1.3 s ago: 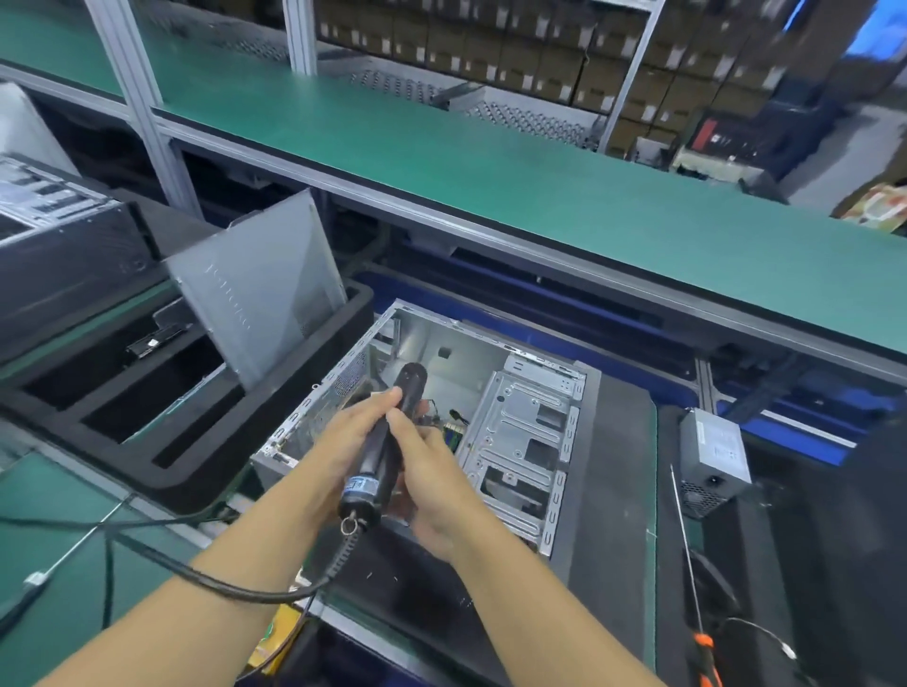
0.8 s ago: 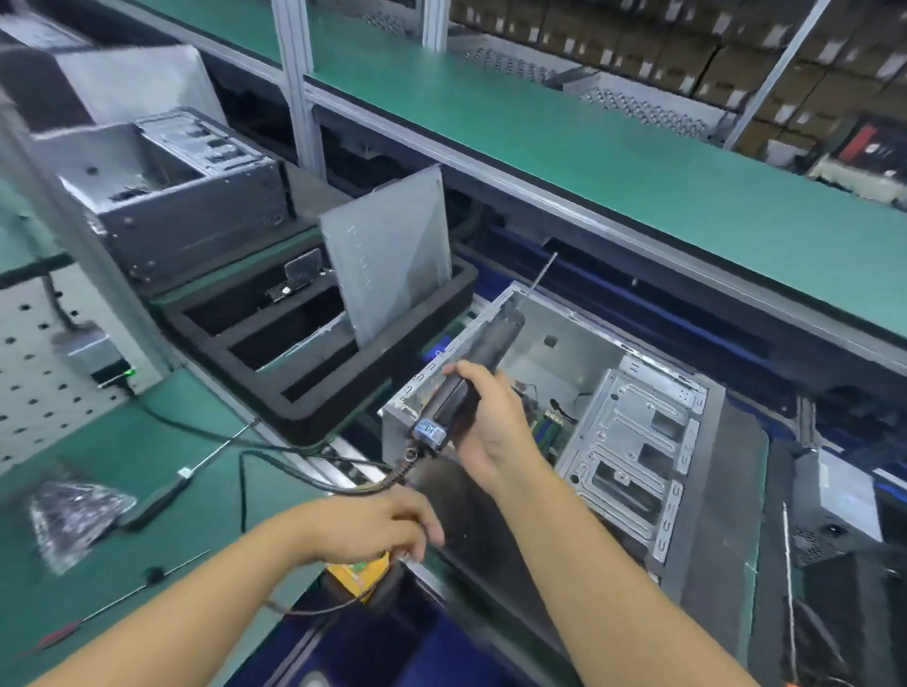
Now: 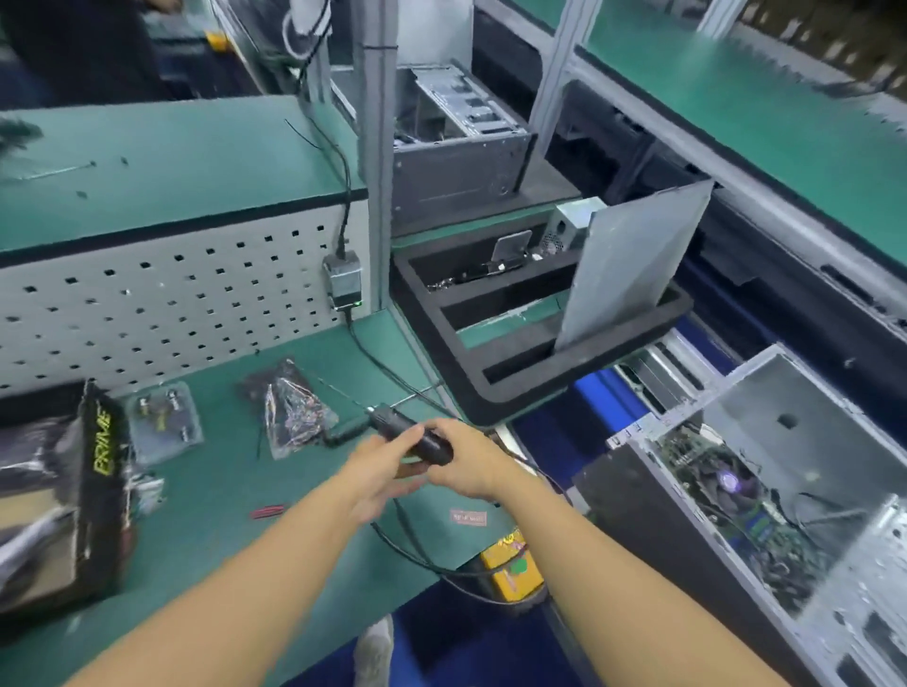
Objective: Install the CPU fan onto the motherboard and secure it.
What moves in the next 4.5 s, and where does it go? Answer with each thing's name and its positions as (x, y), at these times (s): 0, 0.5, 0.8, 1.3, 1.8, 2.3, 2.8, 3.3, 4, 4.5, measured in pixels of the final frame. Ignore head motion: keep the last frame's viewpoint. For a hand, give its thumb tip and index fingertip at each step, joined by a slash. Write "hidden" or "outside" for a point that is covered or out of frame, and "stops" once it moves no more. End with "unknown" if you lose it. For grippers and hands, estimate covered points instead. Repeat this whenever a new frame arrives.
black corded electric screwdriver: (411, 433) (393, 494) (395, 475) (404, 476) (404, 476) hidden hidden hidden hidden hidden
open computer case with motherboard: (777, 524) (777, 524) (777, 524) (777, 524) (777, 524) (753, 524) (809, 546) (899, 596) outside outside
left hand: (423, 430)/(428, 438) (395, 482)/(407, 493) (386, 474)/(398, 487) (500, 463)/(508, 466) (571, 502)/(577, 501) (582, 453)/(595, 453) (702, 433)/(703, 471) (785, 476)/(791, 508) (853, 540)/(881, 519) (796, 554)/(857, 526)
right hand: (427, 473)/(419, 433) (412, 499)/(393, 470) (427, 505)/(401, 453) (514, 500)/(503, 467) outside/(636, 660) outside outside outside outside outside/(897, 637)

